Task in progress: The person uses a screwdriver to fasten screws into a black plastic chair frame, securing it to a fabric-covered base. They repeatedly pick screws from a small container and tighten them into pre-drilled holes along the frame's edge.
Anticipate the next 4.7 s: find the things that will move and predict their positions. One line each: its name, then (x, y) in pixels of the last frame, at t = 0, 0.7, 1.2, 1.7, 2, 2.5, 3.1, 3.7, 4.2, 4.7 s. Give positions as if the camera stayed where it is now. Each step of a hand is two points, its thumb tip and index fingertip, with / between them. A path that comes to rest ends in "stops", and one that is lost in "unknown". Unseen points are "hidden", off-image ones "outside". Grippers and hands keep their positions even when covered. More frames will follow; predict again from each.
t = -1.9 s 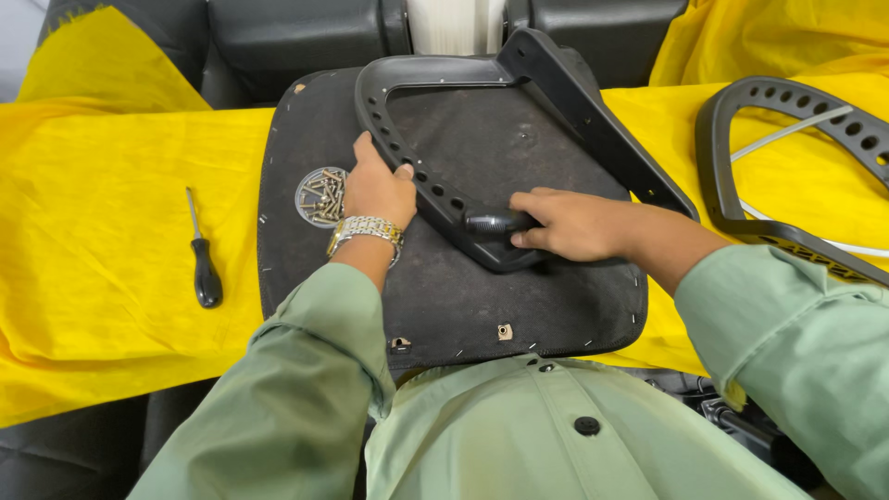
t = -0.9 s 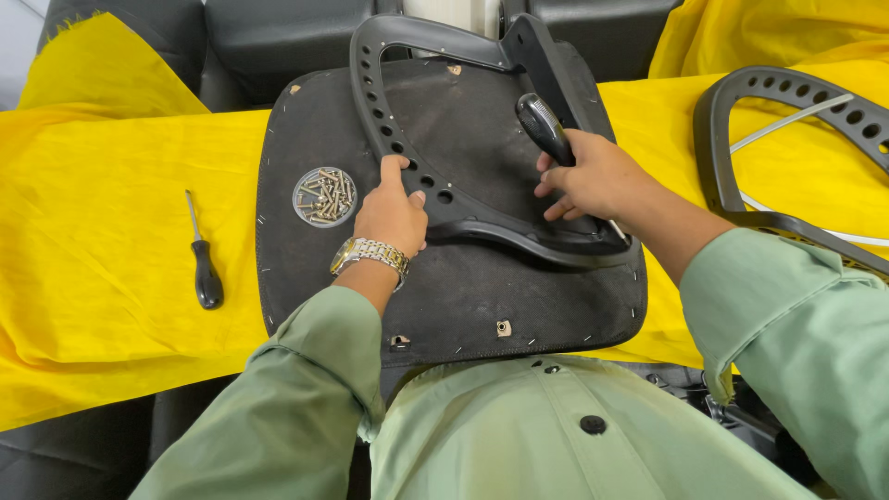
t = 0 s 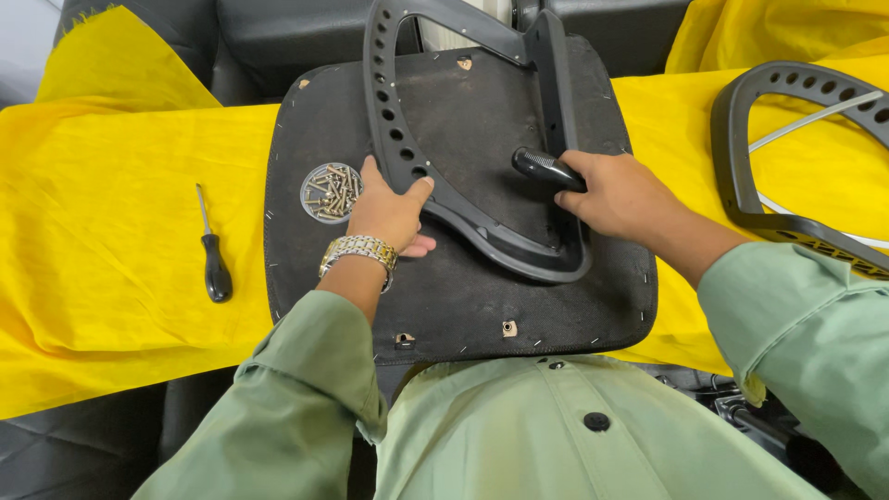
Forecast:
black plastic armrest frame: (403, 147) (441, 128) (450, 110) (448, 114) (453, 114) (460, 115) (461, 117) (459, 116) (461, 125) (461, 130)
large black-handled screwdriver: (560, 174) (546, 212) (529, 200) (535, 191) (511, 164) (515, 172) (515, 175) (514, 174) (519, 192) (518, 197)
left hand: (432, 182)/(365, 158) (447, 165)/(427, 133) (447, 172)/(422, 141) (321, 208)/(318, 205) (326, 184)/(324, 183) (335, 182)/(330, 185) (349, 177)/(336, 177) (332, 191)/(335, 184) (339, 187)/(335, 185) (343, 180)/(338, 178)
right hand: (559, 200)/(559, 178) (529, 241)/(539, 231) (507, 225)/(532, 220) (531, 218)/(539, 180) (535, 194)/(503, 139) (547, 186)/(513, 151) (544, 190)/(511, 153) (542, 192)/(513, 155) (546, 207)/(518, 177) (541, 210)/(518, 178)

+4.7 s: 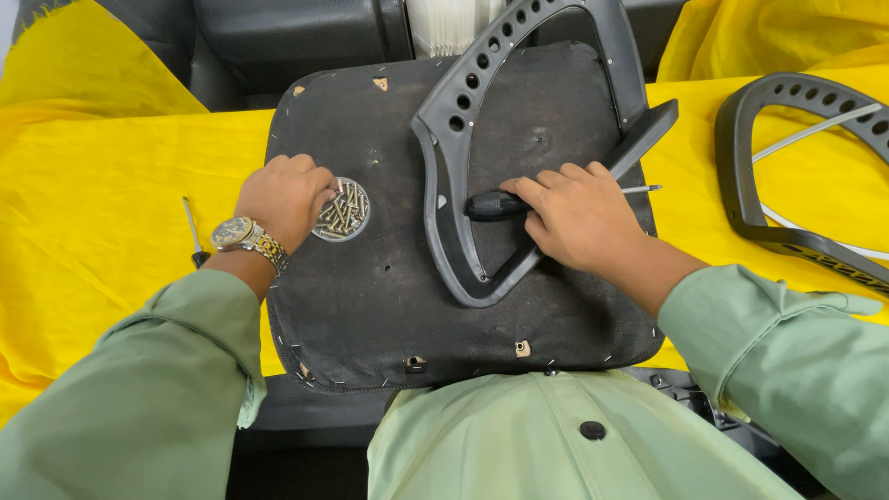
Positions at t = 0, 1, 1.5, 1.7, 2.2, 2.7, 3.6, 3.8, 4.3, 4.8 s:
large black-handled screwdriver: (510, 206) (506, 218) (508, 220) (505, 221) (498, 219) (499, 210) (494, 228) (488, 232) (518, 175) (518, 172)
small metal screw: hidden hidden hidden hidden hidden hidden hidden (330, 166) (426, 200) (463, 196)
left hand: (332, 190)/(328, 188) (340, 183)/(336, 184) (337, 183)/(333, 180) (337, 181)/(333, 180) (342, 183)/(336, 182) (345, 177)/(343, 178) (345, 174)/(339, 174) (327, 164)/(323, 166) (420, 201)/(417, 204) (456, 199)/(450, 197)
right hand: (533, 219)/(509, 186) (531, 228)/(504, 196) (530, 233)/(506, 200) (526, 232)/(502, 199) (524, 232)/(503, 202) (527, 226)/(512, 196) (518, 238)/(505, 210) (516, 243)/(498, 212) (523, 202)/(532, 150) (469, 193)/(464, 200)

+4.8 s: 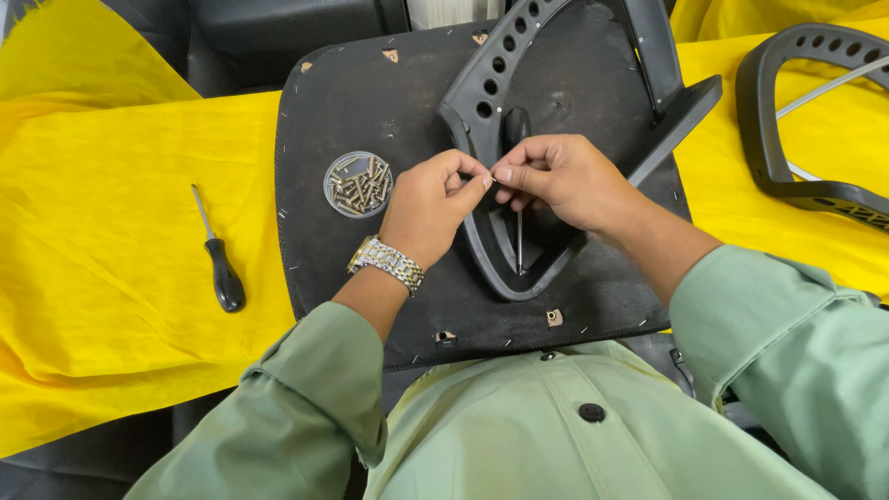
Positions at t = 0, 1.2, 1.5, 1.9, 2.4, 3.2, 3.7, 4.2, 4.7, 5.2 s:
large black-handled screwdriver: (518, 208) (518, 208) (518, 208) (518, 208) (518, 208) (518, 208) (518, 208) (518, 208) (518, 208) (582, 173)
small metal screw: (493, 178) (510, 187) (509, 186) (506, 206) (510, 204) (511, 208) (511, 210) (507, 205) stops
left hand: (487, 181)/(479, 179) (504, 192)/(498, 190) (497, 193)/(499, 173) (488, 174)/(475, 186) (488, 167)/(489, 183) (493, 163)/(486, 184) (492, 162)/(489, 184) (489, 163)/(487, 183) (490, 162)/(487, 184) (505, 199)/(475, 172)
right hand: (499, 173)/(493, 182) (516, 178)/(515, 188) (514, 190)/(515, 196) (513, 209)/(513, 210) (514, 206)/(517, 206) (520, 212)/(525, 206) (519, 210)/(523, 220) (509, 211)/(520, 206) (544, 159)/(554, 157) (577, 151)/(600, 103)

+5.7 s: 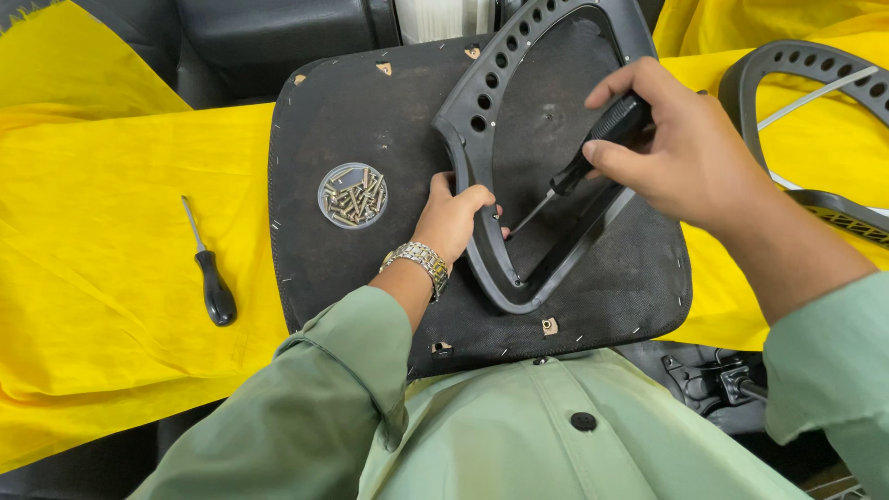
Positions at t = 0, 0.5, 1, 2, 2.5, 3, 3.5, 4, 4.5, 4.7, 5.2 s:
large black-handled screwdriver: (581, 167) (594, 168) (586, 177) (578, 179) (542, 163) (532, 174) (522, 181) (521, 170) stops
left hand: (488, 194)/(471, 178) (490, 195)/(468, 176) (488, 196)/(468, 177) (491, 198)/(469, 179) (487, 194)/(468, 178) (488, 193)/(468, 178) (472, 153)/(473, 181) stops
right hand: (596, 158)/(607, 112) (618, 167)/(639, 121) (596, 183)/(621, 139) (582, 184)/(601, 143) (527, 176)/(548, 121) (527, 163)/(521, 116) (539, 158)/(495, 123) (547, 146)/(512, 120) (525, 146)/(529, 126) (545, 143)/(508, 129) (536, 160)/(504, 127)

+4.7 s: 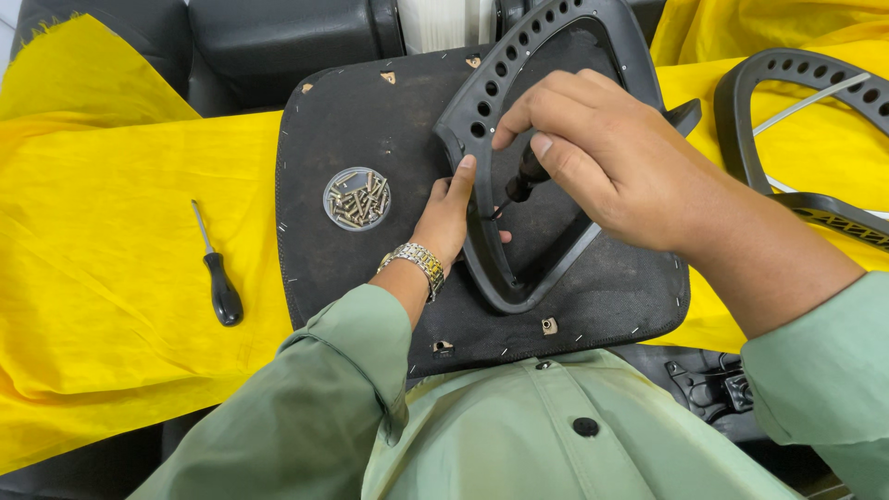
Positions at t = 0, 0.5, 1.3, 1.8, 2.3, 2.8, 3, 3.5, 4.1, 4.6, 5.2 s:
large black-handled screwdriver: (525, 178) (519, 175) (525, 163) (520, 177) (518, 152) (519, 153) (515, 179) (525, 175) (526, 174) (512, 196) (522, 161)
right hand: (543, 147)/(507, 134) (534, 164)/(504, 132) (512, 184)/(521, 145) (530, 176)/(498, 141) (515, 175)/(518, 138) (503, 178)/(534, 140) (521, 170)/(507, 133) (541, 189)/(524, 141) (523, 191)/(501, 129) (501, 179)/(503, 122) (511, 190)/(518, 157)

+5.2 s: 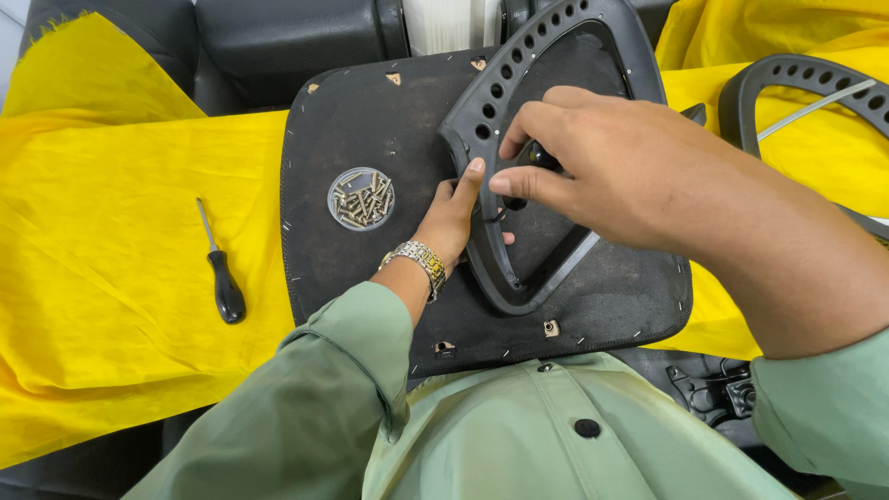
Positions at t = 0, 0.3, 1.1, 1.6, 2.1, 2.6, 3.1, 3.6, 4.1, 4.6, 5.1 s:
black plastic armrest frame: (478, 144) (478, 145) (479, 144) (479, 146) (478, 144) (476, 144) (476, 135) (483, 137) (488, 123) (496, 106) (495, 108)
large black-handled screwdriver: (529, 161) (526, 183) (535, 172) (534, 165) (532, 178) (589, 114) (573, 147) (587, 142) stops
left hand: (477, 155)/(478, 187) (477, 155)/(478, 185) (478, 156)/(477, 185) (478, 157)/(479, 185) (477, 156)/(475, 185) (476, 155)/(475, 183) (472, 149)/(459, 182) (476, 213)/(443, 166) (394, 138)/(386, 149) (350, 190)/(349, 190) (343, 179)/(344, 176)
right hand: (518, 190)/(526, 157) (534, 203)/(519, 171) (529, 200)/(539, 145) (518, 188)/(555, 141) (533, 206)/(548, 151) (577, 136)/(580, 99) (548, 207)/(552, 181) (564, 204)/(556, 163) (556, 255)/(547, 222) (519, 236)/(534, 219) (515, 238)/(535, 220)

